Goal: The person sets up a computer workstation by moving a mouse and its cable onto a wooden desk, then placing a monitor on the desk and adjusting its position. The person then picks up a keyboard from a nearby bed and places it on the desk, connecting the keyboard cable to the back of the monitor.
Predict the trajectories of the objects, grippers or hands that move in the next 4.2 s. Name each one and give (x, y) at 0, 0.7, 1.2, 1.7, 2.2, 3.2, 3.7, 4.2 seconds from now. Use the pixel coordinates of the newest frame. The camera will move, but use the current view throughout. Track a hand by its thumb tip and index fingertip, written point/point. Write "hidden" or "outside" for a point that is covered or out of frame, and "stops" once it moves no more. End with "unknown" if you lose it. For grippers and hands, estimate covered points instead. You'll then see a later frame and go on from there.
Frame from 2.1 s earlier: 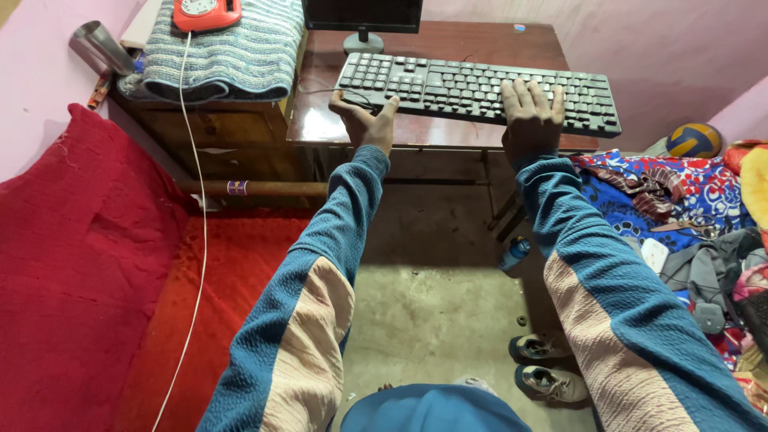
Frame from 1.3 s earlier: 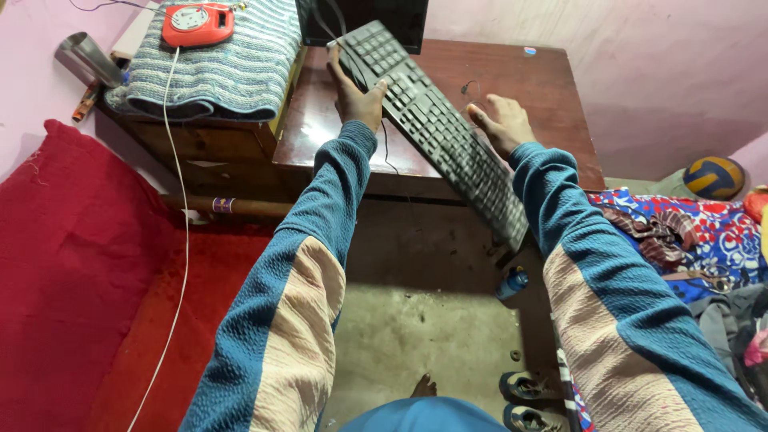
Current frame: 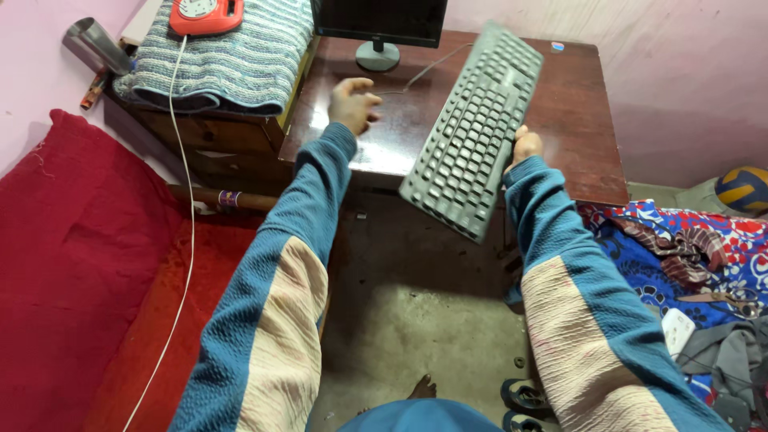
black keyboard: (476, 130) (516, 114) (442, 148) (384, 153) (372, 151) stops
black keyboard USB cable: (406, 88) (423, 92) (362, 6) outside outside (329, 26) outside outside
left hand: (373, 98)/(368, 82) (314, 133)/(320, 142) outside outside outside outside outside/(318, 9) (347, 2)/(348, 4)
right hand: (522, 121)/(503, 121) (543, 123)/(526, 135) (446, 150)/(442, 154) (384, 138)/(386, 142) (361, 138)/(359, 146) (315, 89)/(316, 93) outside/(373, 3) outside

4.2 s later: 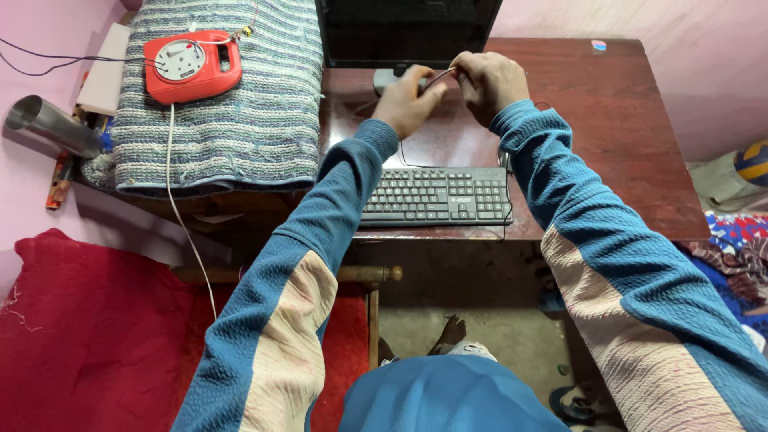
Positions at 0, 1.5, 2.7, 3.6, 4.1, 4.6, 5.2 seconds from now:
black monitor with round stand: (408, 29) (408, 29) (408, 29) (408, 29) (418, 7) (412, 18) (414, 28)
black keyboard USB cable: (440, 76) (468, 74) (451, 115) (495, 59) (480, 23) (465, 38) (470, 39)
left hand: (434, 82)/(428, 78) (449, 115)/(436, 90) (482, 24)/(471, 31) outside outside outside outside
right hand: (454, 68)/(458, 69) (505, 116)/(508, 113) (525, 41)/(523, 37) outside outside outside outside

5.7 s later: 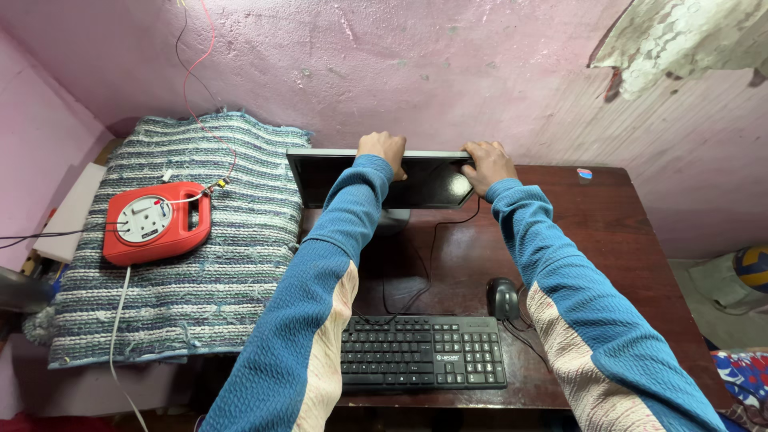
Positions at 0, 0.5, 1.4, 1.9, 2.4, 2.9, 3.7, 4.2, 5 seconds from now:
black monitor with round stand: (386, 180) (380, 185) (383, 241) (383, 265) (374, 260) (381, 242) (363, 209) (371, 174) (383, 168)
black keyboard USB cable: (436, 227) (434, 227) (466, 275) (473, 307) (479, 315) (460, 283) (423, 255) (431, 265) (431, 265)
left hand: (404, 178)/(394, 153) (393, 184)/(384, 160) (374, 258)/(400, 226) (371, 298)/(402, 249) (358, 290)/(391, 241) (367, 259)/(396, 221) (367, 208)/(383, 188) (363, 157)/(373, 142) (368, 149)/(362, 123)
right hand: (465, 166)/(465, 155) (453, 173)/(454, 160) (450, 210)/(451, 212) (425, 223)/(423, 219) (499, 218)/(500, 209) (450, 181)/(446, 175) (378, 179)/(369, 174) (405, 134)/(406, 136) (414, 142)/(429, 127)

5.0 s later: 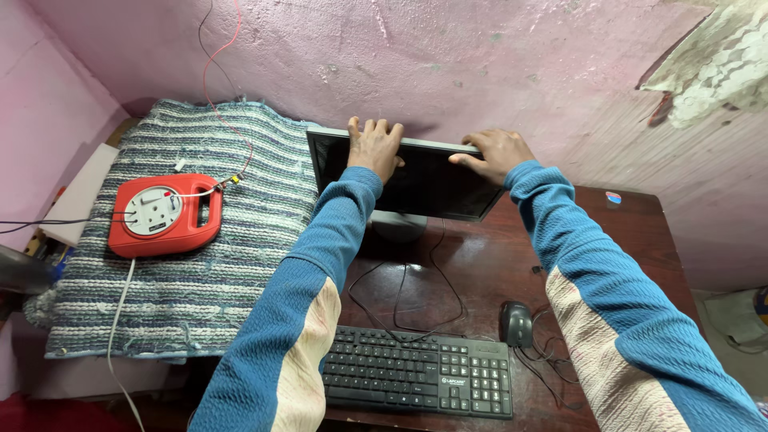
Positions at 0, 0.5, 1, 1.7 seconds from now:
black keyboard: (404, 371) (404, 371) (407, 373) (398, 355)
left hand: (399, 161)/(396, 132) (361, 162)/(350, 118) (373, 374)/(345, 312) (377, 421)/(360, 374)
right hand: (451, 159)/(467, 142) (478, 160)/(502, 129) (463, 369)/(480, 323) (468, 427)/(491, 373)

